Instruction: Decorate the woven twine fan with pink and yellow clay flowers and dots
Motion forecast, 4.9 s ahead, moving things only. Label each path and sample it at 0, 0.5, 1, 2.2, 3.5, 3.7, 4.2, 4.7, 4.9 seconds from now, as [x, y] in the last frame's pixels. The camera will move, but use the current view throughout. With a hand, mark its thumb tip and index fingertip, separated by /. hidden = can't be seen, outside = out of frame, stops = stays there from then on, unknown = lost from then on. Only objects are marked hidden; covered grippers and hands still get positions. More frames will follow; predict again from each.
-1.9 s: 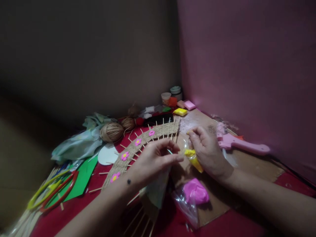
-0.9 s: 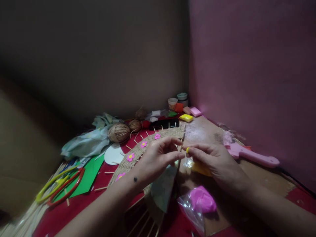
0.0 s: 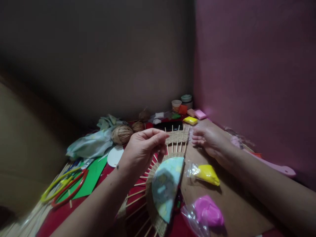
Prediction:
left hand: [168, 134]/[167, 138] [157, 128]/[157, 134] [148, 117]/[149, 123] [161, 127]/[160, 129] [163, 129]/[165, 132] [162, 129]/[164, 131] [162, 133]/[165, 130] [155, 132]/[162, 128] [158, 133]/[163, 128]
right hand: [192, 132]/[194, 131] [181, 126]/[184, 126] [187, 122]/[180, 122] [194, 119]/[181, 119] stops

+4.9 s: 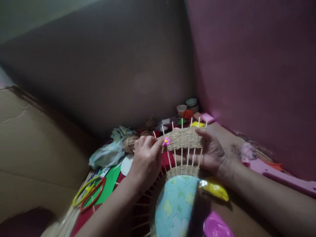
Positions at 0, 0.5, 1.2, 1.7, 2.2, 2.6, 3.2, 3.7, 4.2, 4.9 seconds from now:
woven twine fan: [157, 190] [157, 190] [158, 192] [159, 191] [159, 190] [156, 191] [158, 197] stops
bag of pink clay: [217, 226] [217, 226] [217, 226] [217, 226] [217, 226] [217, 226] [217, 226] outside [207, 199] [181, 182]
small yellow clay dot: [166, 141] [167, 143] [168, 145] [168, 143] [167, 146] [166, 148] stops
left hand: [161, 146]/[166, 140] [163, 150]/[170, 141] [182, 196]/[184, 172] [161, 155]/[167, 144] [161, 154]/[166, 144] [185, 196]/[186, 170] [178, 185]/[180, 175] [189, 191]/[193, 194] [178, 216]/[185, 219] [169, 192]/[173, 183]
right hand: [194, 131]/[182, 130] [193, 132]/[182, 130] [187, 135]/[187, 134] [191, 134]/[185, 133] [185, 135]/[183, 135] [183, 137]/[184, 137] [186, 144]/[187, 135] outside/[195, 233] [202, 210]/[190, 205] [176, 189]/[169, 181]

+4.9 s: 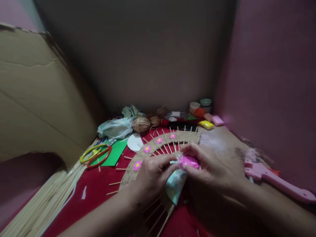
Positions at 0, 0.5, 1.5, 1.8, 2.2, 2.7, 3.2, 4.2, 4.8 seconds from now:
bag of pink clay: [188, 163] [191, 172] [192, 172] [192, 174] [192, 176] [195, 172] [195, 173] [195, 172] [207, 146]
small pink clay ball: hidden hidden hidden hidden hidden [174, 164] [171, 158] hidden hidden
left hand: [180, 166]/[184, 160] [180, 173]/[185, 176] [180, 174]/[182, 175] [182, 177]/[184, 176] [180, 178]/[179, 182] [175, 162]/[177, 168] [171, 157]/[174, 155] [170, 156]/[172, 159] [171, 156]/[176, 157]
right hand: [186, 165]/[181, 157] [190, 174]/[182, 161] [189, 174]/[182, 156] [189, 176]/[181, 157] [188, 176]/[179, 159] [190, 174]/[180, 160] [189, 174]/[180, 161] [190, 172]/[181, 161] [203, 148]/[200, 136]

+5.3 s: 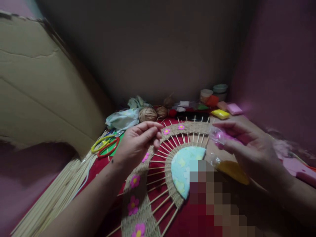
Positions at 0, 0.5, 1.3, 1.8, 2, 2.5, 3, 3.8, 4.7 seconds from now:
bag of pink clay: [223, 138] [223, 142] [218, 145] [209, 159] [208, 160] [205, 164] [204, 162] [206, 173] [207, 166]
left hand: [161, 130]/[163, 129] [187, 162]/[190, 163] [186, 163]/[191, 157] [189, 158]/[194, 157] [192, 160]/[192, 161] [188, 159]/[197, 158] [187, 161]/[196, 161] [197, 170]/[199, 174] [177, 150]/[179, 152]
right hand: [217, 138]/[215, 126] [215, 140]/[211, 129] [212, 144]/[206, 133] [203, 162]/[196, 143] [202, 163]/[196, 142] [202, 168]/[191, 142] [201, 166]/[191, 141] [202, 182]/[185, 147] [207, 171]/[187, 140]

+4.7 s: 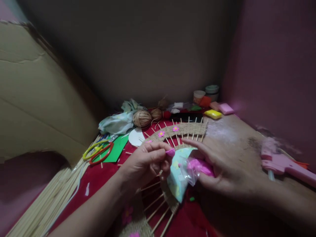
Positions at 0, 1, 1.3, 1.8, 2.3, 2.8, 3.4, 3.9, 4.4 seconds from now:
bag of pink clay: [200, 168] [201, 164] [202, 165] [207, 156] [210, 150] [212, 144] [211, 146] [205, 151] [203, 156]
left hand: [169, 154]/[171, 156] [170, 151]/[175, 147] [164, 146]/[166, 153] [173, 153]/[171, 156] [178, 154]/[175, 154] [186, 155]/[194, 153] [184, 152]/[190, 152] [191, 153]/[193, 153] [191, 155]/[195, 149]
right hand: [201, 173]/[180, 142] [200, 168]/[181, 139] [200, 168]/[183, 140] [204, 157]/[190, 134] [204, 153]/[193, 130] [207, 148]/[197, 127] [208, 150]/[194, 130] [203, 156]/[189, 132] [200, 159]/[188, 132]

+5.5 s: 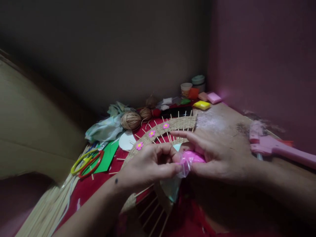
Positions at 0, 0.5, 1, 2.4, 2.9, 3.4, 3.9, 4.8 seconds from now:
bag of pink clay: [192, 159] [195, 147] [195, 147] [195, 145] [195, 145] [196, 145] [195, 145] [193, 148]
small pink clay ball: hidden [165, 146] hidden hidden hidden hidden [169, 154] [171, 156]
left hand: [181, 168]/[176, 169] [167, 143]/[167, 148] [164, 135]/[168, 141] [163, 139]/[164, 144] [167, 145]/[166, 146] [171, 153]/[169, 156] [169, 151]/[170, 158] [172, 150]/[172, 150]
right hand: [186, 166]/[169, 134] [191, 151]/[176, 126] [191, 151]/[175, 127] [195, 150]/[175, 127] [196, 149]/[177, 126] [197, 149]/[177, 127] [197, 150]/[175, 129] [195, 153]/[174, 129]

